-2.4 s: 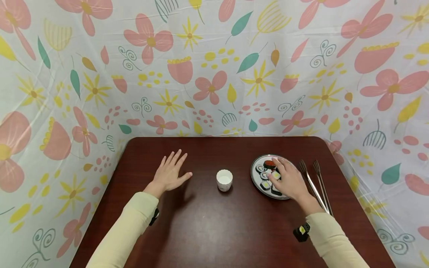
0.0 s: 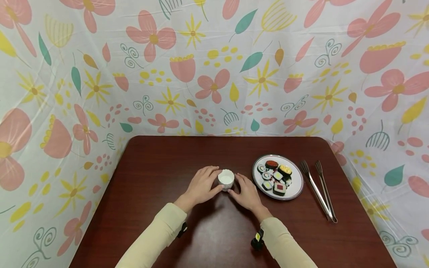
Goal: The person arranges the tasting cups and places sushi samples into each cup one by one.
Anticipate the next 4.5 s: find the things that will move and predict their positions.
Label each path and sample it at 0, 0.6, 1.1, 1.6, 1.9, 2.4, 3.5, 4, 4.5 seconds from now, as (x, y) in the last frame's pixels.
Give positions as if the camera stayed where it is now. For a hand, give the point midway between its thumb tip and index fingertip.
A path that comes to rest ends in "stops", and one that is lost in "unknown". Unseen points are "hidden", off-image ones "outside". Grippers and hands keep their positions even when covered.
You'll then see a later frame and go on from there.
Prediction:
white paper tasting cup: (226, 178) (227, 177) (228, 178) (227, 178) (228, 179) (229, 181) (228, 178) (222, 168) (202, 159)
left hand: (229, 178) (231, 179) (232, 181) (234, 183) (233, 185) (235, 187) (235, 185) (227, 174) (208, 165)

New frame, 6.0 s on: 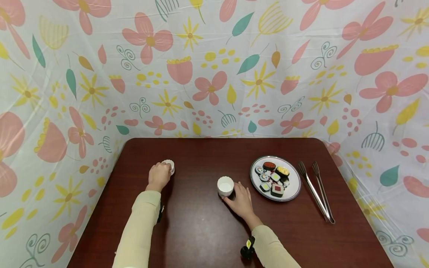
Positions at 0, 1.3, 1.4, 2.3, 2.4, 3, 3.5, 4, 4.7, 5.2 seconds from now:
left hand: (177, 172) (183, 165) (186, 164) (215, 165) (219, 168) (233, 184) (233, 191) (232, 192) (233, 190) (233, 187)

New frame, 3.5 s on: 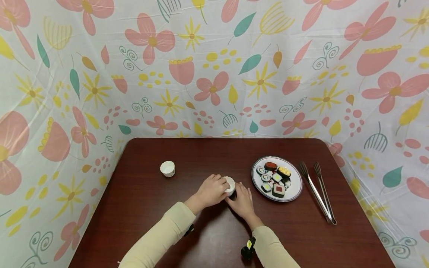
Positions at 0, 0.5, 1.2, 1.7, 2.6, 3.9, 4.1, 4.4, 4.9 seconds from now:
white paper tasting cup: (228, 185) (228, 185) (229, 183) (229, 180) (215, 167) (193, 168) stops
left hand: (235, 191) (233, 192) (234, 190) (234, 187) (220, 172) (200, 173) stops

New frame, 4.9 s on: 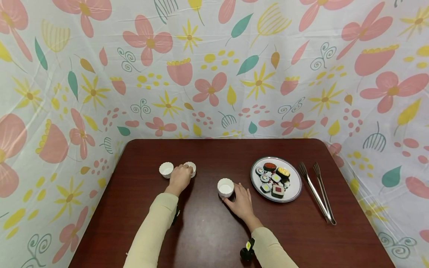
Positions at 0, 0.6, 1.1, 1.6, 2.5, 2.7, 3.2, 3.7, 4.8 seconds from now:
white paper tasting cup: hidden hidden hidden hidden (227, 186) (227, 186) (227, 186) (228, 184) (221, 170)
left hand: (198, 175) (202, 172) (214, 169) (229, 176) (232, 193) (232, 193) (232, 192) (232, 191) (226, 175)

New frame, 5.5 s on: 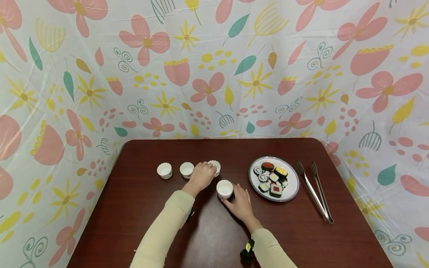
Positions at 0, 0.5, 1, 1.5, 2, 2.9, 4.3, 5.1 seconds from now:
left hand: (221, 173) (219, 174) (219, 175) (220, 173) (223, 172) (233, 187) (232, 195) (232, 189)

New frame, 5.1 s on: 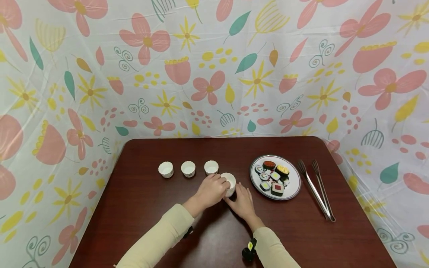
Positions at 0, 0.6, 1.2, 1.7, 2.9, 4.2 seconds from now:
white paper tasting cup: (228, 181) (225, 172) (224, 167) (226, 168) (233, 168) (234, 167)
left hand: (233, 188) (230, 178) (231, 173) (233, 173) (240, 173) (242, 173)
right hand: (235, 191) (239, 192) (244, 194) stops

